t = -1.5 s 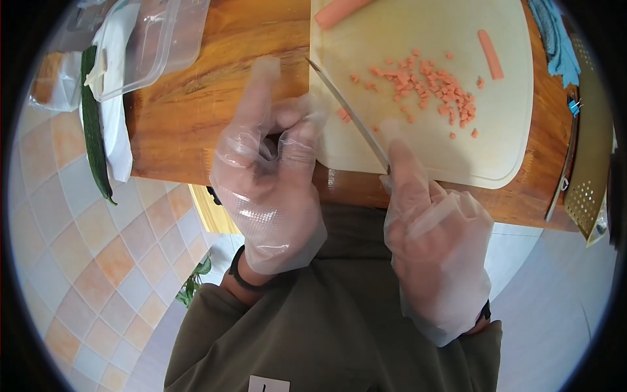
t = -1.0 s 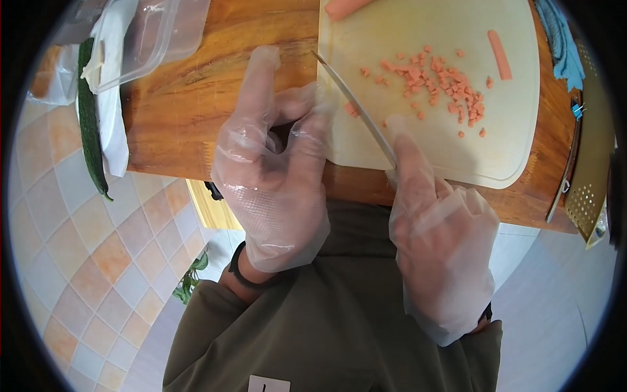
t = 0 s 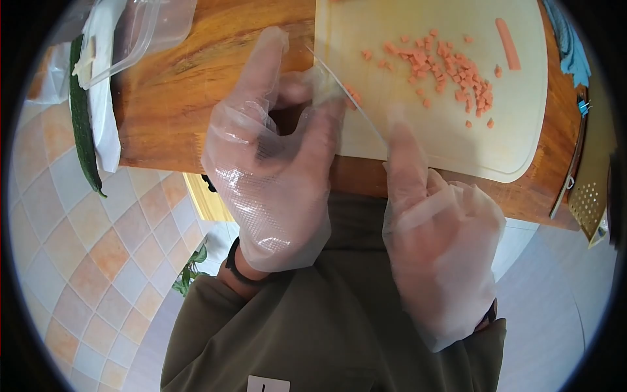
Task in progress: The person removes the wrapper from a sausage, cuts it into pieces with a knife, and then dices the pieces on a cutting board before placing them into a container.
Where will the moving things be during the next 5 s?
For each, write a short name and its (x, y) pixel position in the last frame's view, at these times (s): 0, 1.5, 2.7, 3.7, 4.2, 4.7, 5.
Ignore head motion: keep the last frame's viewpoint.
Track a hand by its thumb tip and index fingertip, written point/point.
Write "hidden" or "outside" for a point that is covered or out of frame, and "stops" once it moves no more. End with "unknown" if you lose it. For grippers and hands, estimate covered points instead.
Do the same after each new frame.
kitchen knife: (376, 132) (499, 117) (507, 150) (526, 148) (544, 161) (546, 171) (544, 173)
short flat sausage slice: (507, 44) (507, 44) (507, 44) (507, 44) (507, 44) (529, 59) (499, 46)
left hand: (324, 111)/(276, 43) (444, 111)/(452, 56) (464, 172)/(498, 103) (536, 58)/(523, 60) unknown
right hand: (411, 191)/(394, 130) (498, 182)/(507, 119) (516, 209)/(524, 159) (524, 203)/(533, 179) (540, 200)/(540, 162) (542, 208)/(543, 168) (536, 208)/(543, 167)

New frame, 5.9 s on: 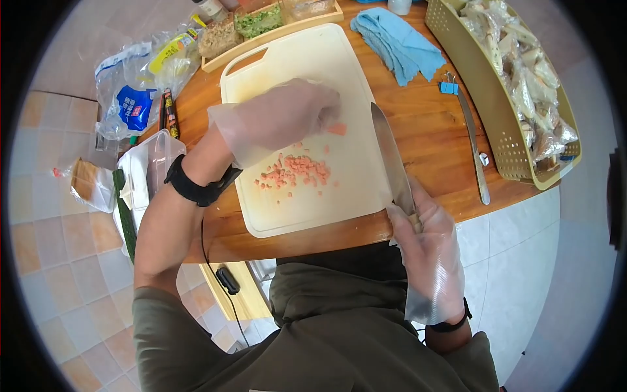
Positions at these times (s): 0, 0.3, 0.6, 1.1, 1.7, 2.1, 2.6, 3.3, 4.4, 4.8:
kitchen knife: (398, 181) (398, 182) (385, 193) (373, 194) (364, 190) (375, 187) (273, 217) (315, 196) (317, 202) (313, 197)
short flat sausage slice: (331, 127) (332, 128) (331, 126) (329, 124) (323, 119) (284, 93) (199, 168) (223, 207) (276, 194) (276, 194)
pile of diced sausage: (296, 171) (296, 171) (296, 171) (296, 171) (296, 171) (296, 171) (296, 171) (314, 156) stops
left hand: (338, 126)/(323, 117) (328, 125)/(314, 120) (335, 129)/(320, 118) (329, 126)/(317, 113) (323, 124)/(331, 101) (286, 106)/(292, 83) (191, 169)/(180, 153) (219, 213)/(208, 203) (259, 226)/(255, 209) (269, 224)/(257, 224)
right hand: (401, 209)/(401, 177) (398, 214)/(400, 182) (389, 218)/(393, 180) (374, 208)/(376, 178) (367, 204)/(361, 176) (378, 219)/(378, 181) (311, 270)/(291, 227) (341, 235)/(325, 186) (341, 249)/(332, 214) (334, 240)/(331, 207)

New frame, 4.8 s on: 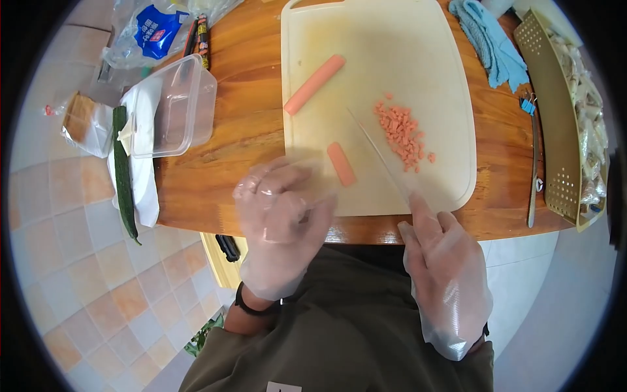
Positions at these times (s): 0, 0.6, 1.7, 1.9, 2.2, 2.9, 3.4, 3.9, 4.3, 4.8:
kitchen knife: (394, 180) (400, 195) (402, 204) (369, 196) (359, 189) (355, 192) (349, 193) (362, 189) (355, 186) (362, 178)
left hand: (324, 201)/(317, 201) (332, 199)/(332, 190) (300, 188)/(285, 211) (308, 198)/(292, 223) (329, 196)/(301, 223) (329, 197)/(301, 223) (324, 195)/(294, 216) (331, 194)/(301, 215) (331, 189)/(303, 206) (335, 181)/(307, 197)
right hand: (410, 237)/(414, 198) (429, 245)/(414, 205) (422, 262)/(424, 215) (389, 268)/(387, 206) (373, 263)/(374, 202) (381, 256)/(374, 207) (380, 255)/(368, 207) (372, 254)/(373, 189) (377, 260)/(376, 197) (371, 245)/(377, 182)

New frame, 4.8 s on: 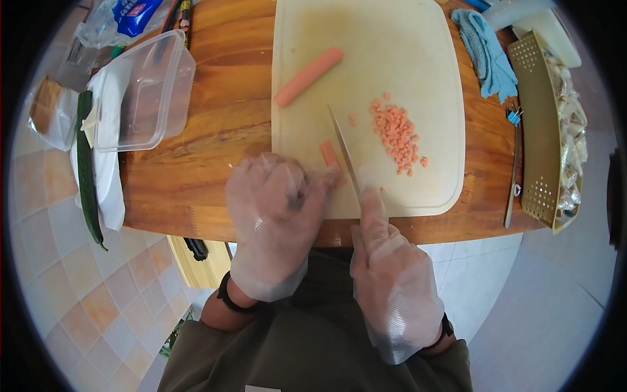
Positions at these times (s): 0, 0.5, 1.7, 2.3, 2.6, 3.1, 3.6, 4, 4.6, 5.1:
kitchen knife: (354, 179) (351, 191) (346, 186) (345, 180) (350, 187) (349, 190) (346, 191) (346, 190) (349, 190) (344, 184)
left hand: (326, 182)/(299, 200) (324, 190)/(301, 203) (317, 188)/(299, 197) (322, 185)/(299, 195) (320, 184)/(299, 195) (321, 189)/(301, 198) (317, 191)/(302, 197) unknown
right hand: (361, 248)/(371, 184) (364, 252)/(368, 199) (369, 258)/(359, 196) (362, 248)/(366, 195) (359, 244)/(368, 191) (362, 249)/(366, 196) (361, 254)/(361, 192) (359, 256)/(360, 193) (361, 251)/(364, 199) (369, 254)/(366, 190)

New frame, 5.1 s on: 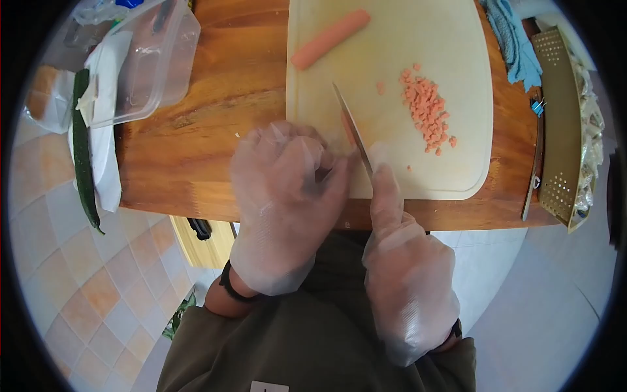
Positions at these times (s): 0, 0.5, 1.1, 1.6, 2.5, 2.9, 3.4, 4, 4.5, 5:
kitchen knife: (365, 160) (380, 165) (381, 181) (384, 178) (387, 169) (419, 166) (400, 169) (420, 173) (420, 174) (413, 175)
short flat sausage slice: (351, 132) (353, 129) (335, 131) (343, 127) (324, 127) (362, 116) (368, 118) (367, 118) (373, 127) (370, 126)
left hand: (331, 163)/(320, 169) (334, 160)/(307, 120) (372, 138)/(369, 87) (388, 138)/(372, 89) (345, 126)/(336, 92) (363, 133)/(332, 88) (351, 125)/(316, 80) (371, 136)/(360, 95) (323, 149)/(316, 92) (339, 156)/(341, 105)
right hand: (389, 239)/(390, 168) (390, 228)/(403, 159) (394, 246)/(397, 148) (402, 240)/(398, 155) (402, 230)/(395, 161) (425, 223)/(433, 165) (411, 226)/(416, 174) (430, 225)/(432, 177) (429, 232)/(434, 181) (428, 236)/(434, 188)

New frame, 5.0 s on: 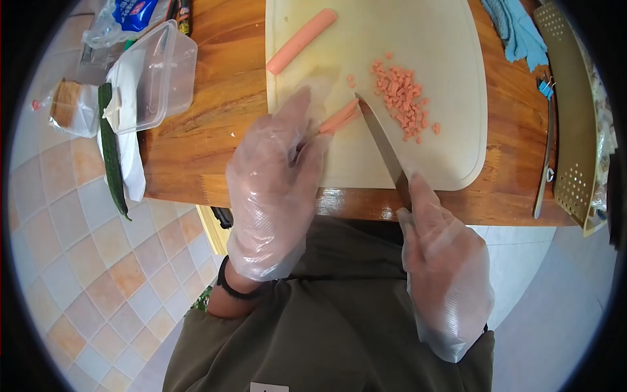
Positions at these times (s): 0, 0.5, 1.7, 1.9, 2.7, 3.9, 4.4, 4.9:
kitchen knife: (393, 165) (395, 161) (386, 160) (388, 160) (380, 157) (380, 144) (369, 150) (367, 150)
right hand: (410, 228)/(415, 177) (412, 221)/(417, 162) (408, 234)/(409, 168) (406, 230)/(407, 167) (402, 214)/(399, 162) (412, 230)/(395, 152) (408, 227)/(389, 155) (410, 230)/(384, 153)

